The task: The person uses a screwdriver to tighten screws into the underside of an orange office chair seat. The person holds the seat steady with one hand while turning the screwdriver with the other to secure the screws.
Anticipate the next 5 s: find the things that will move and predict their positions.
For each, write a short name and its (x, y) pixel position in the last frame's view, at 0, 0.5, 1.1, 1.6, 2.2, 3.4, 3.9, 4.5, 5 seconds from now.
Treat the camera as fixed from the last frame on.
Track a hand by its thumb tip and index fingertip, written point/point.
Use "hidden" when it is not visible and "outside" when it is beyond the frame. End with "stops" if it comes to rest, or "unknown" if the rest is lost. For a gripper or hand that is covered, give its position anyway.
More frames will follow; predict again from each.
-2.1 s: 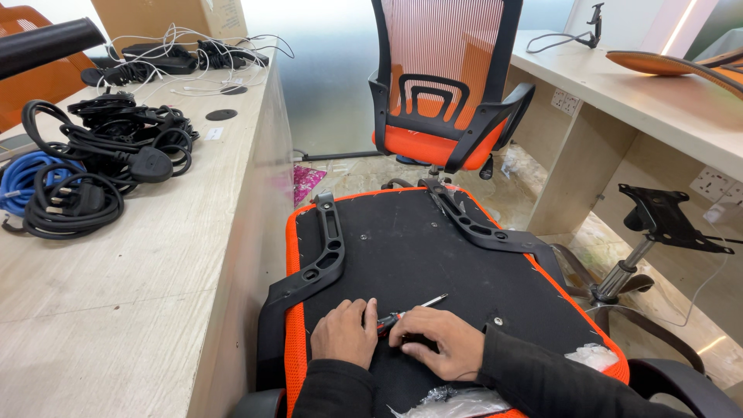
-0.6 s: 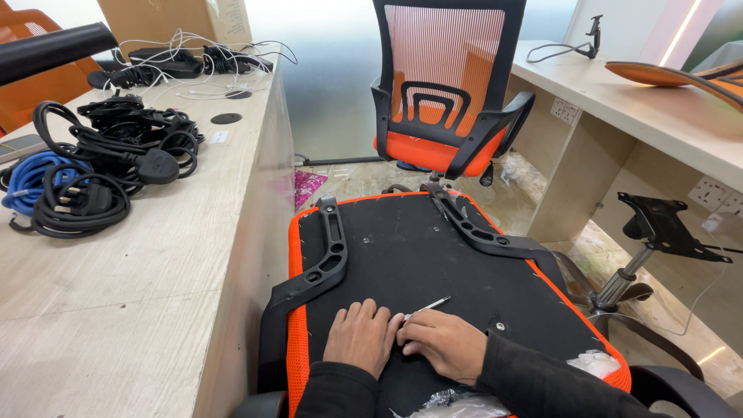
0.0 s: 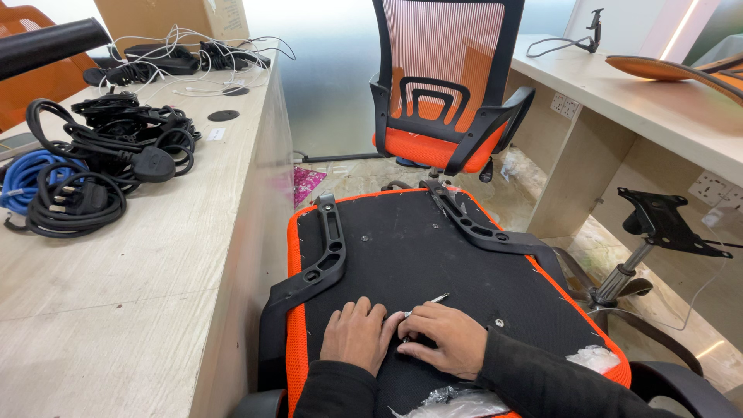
left hand: (397, 316)/(377, 321) (395, 314)/(377, 324) (395, 313)/(376, 322) (396, 314)/(377, 321) (396, 313)/(377, 322) (401, 317)/(386, 315) (401, 317)/(396, 310) stops
right hand: (405, 353)/(408, 341) (409, 347)/(409, 338) (416, 347)/(398, 345) (405, 351)/(399, 342) (421, 346)/(402, 351) (417, 346)/(407, 342) (413, 344)/(405, 340) (414, 348)/(406, 339) (423, 347)/(405, 344)

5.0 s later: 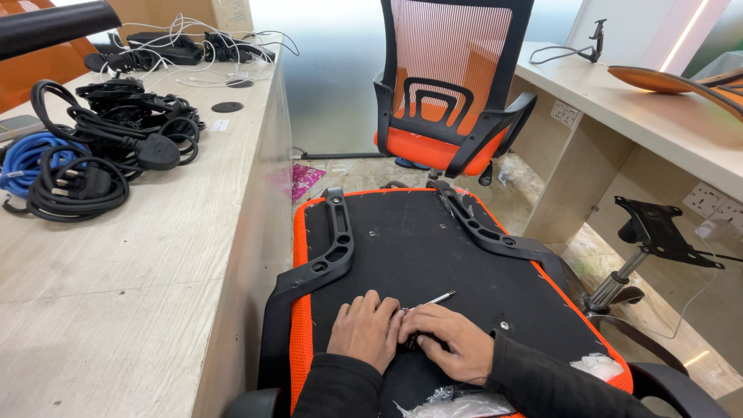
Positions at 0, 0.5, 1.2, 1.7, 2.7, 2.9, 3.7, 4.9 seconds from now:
left hand: (401, 314)/(393, 310) (399, 310)/(391, 308) (398, 308)/(391, 307) (397, 309)/(390, 308) (395, 306)/(387, 307) (391, 304)/(381, 310) stops
right hand: (424, 345)/(406, 341) (420, 335)/(407, 325) (415, 338)/(411, 328) (406, 347)/(412, 330) (406, 349)/(411, 335) (406, 346)/(404, 337) stops

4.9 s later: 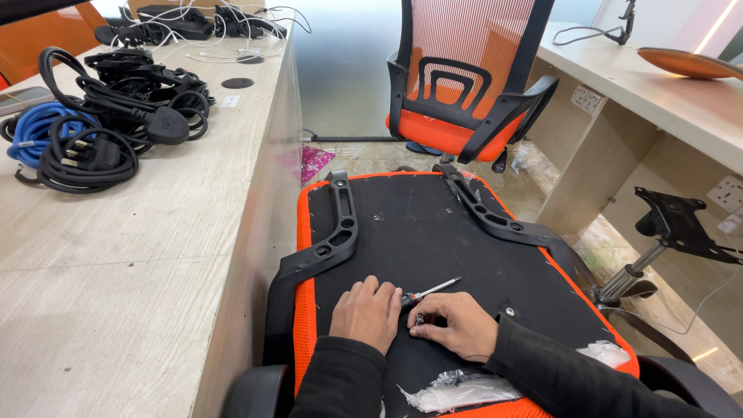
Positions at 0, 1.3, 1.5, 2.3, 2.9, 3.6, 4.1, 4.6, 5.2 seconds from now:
left hand: (398, 291)/(388, 297) (398, 291)/(388, 297) (398, 291)/(388, 298) (391, 295)/(390, 272) (387, 304)/(401, 252) (396, 305)/(415, 256) (424, 321)/(409, 272) (412, 313)/(406, 285) (409, 310)/(401, 284)
right hand: (414, 335)/(412, 325) (417, 330)/(417, 321) (416, 327)/(420, 321) (428, 317)/(424, 309) (413, 301)/(405, 283) (414, 307)/(410, 289) (418, 306)/(411, 296) (423, 325)/(418, 324) (420, 327)/(413, 316)

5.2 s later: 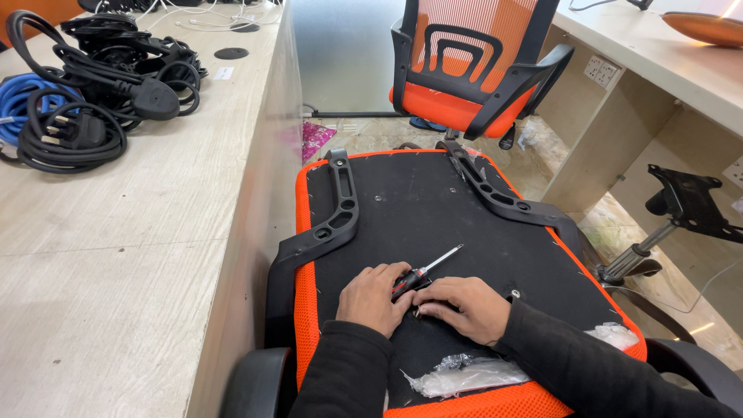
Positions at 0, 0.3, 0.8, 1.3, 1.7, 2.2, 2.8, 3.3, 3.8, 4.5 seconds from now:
red and black screwdriver: (421, 272) (421, 270) (421, 270) (418, 267) (403, 251) stops
left hand: (412, 294)/(404, 268) (411, 293)/(403, 268) (407, 292)/(403, 267) (409, 288)/(401, 265) (402, 272)/(391, 255) stops
right hand: (423, 313)/(416, 301) (420, 316)/(418, 308) (417, 329)/(427, 311) (416, 332)/(427, 311) (413, 324)/(424, 313) (418, 325)/(413, 307) (416, 332)/(413, 303) (409, 324)/(420, 312) stops

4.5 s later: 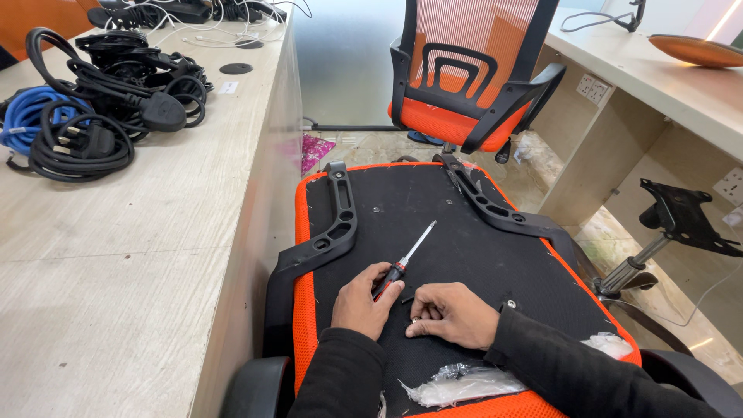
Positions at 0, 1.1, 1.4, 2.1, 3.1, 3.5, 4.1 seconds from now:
red and black screwdriver: (403, 262) (403, 264) (403, 263) (436, 269) (438, 252) (424, 260) (418, 265)
small black screw: (407, 300) (407, 300) (407, 300) (407, 300) (407, 300) (405, 301) (416, 319)
left hand: (400, 283)/(389, 267) (401, 283)/(390, 268) (401, 284)/(390, 268) (410, 293)/(413, 271) (392, 282)/(386, 284) (398, 300)/(403, 293) (418, 313)/(424, 308)
right hand: (410, 335)/(421, 322) (414, 340)/(414, 320) (418, 337)/(409, 314) (439, 286)/(424, 261) (430, 276)/(421, 275) (420, 286)/(413, 287) (419, 295)/(410, 294)

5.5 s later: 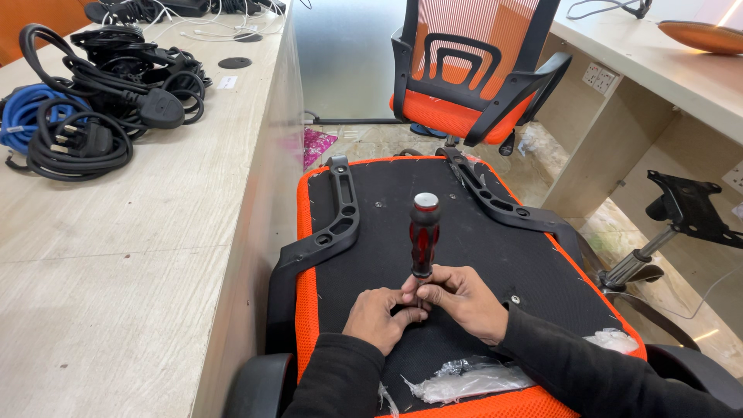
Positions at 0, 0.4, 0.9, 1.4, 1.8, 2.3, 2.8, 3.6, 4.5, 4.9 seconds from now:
red and black screwdriver: (423, 260) (415, 261) (421, 265) (419, 263) (421, 263) (425, 263) (427, 266) (423, 268) (547, 237) (543, 237)
small black screw: hidden hidden hidden hidden hidden hidden (420, 311) hidden (523, 297) (519, 295)
left hand: (423, 313)/(425, 310) (420, 309)/(426, 308) (423, 315)/(421, 307) (422, 312)/(426, 307) (421, 314)/(425, 308) (422, 314)/(421, 309) (422, 315)/(425, 312) (424, 316)/(424, 314) (446, 290)/(443, 272) (435, 289)/(434, 275)
right hand: (422, 291)/(411, 291) (421, 289)/(411, 288) (417, 291)/(418, 285) (419, 294)/(412, 287) (416, 295)/(414, 290) (420, 294)/(411, 293) (436, 275)/(409, 265) (417, 279)/(406, 270) (560, 233)/(535, 231) (556, 238)/(531, 232)

